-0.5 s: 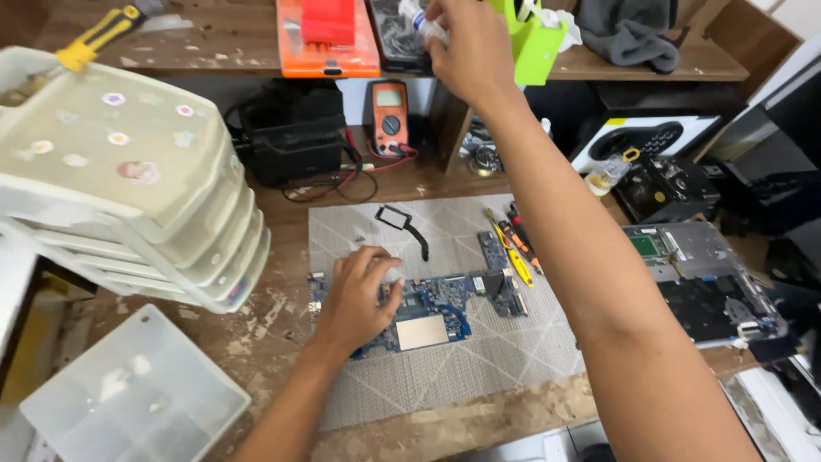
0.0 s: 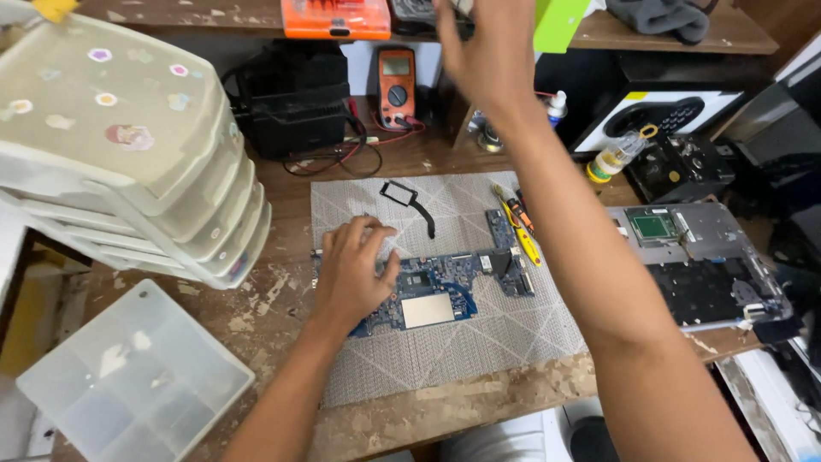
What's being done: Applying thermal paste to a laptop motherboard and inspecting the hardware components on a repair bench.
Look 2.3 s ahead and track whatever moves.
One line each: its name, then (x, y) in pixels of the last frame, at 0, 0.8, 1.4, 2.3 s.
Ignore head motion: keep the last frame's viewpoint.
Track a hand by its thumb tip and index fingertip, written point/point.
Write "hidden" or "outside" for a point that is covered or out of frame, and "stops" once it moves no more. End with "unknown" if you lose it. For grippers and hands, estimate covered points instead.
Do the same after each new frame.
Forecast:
black rectangular bracket with curved tail: (412, 201) (412, 200) (408, 202) (440, 266)
left hand: (395, 254)/(392, 230) (384, 244)/(387, 230) (384, 237)/(381, 216) (410, 271)/(414, 271)
right hand: (447, 23)/(440, 22) (418, 220)/(421, 202) (402, 217)/(403, 199) (445, 273)/(436, 254)

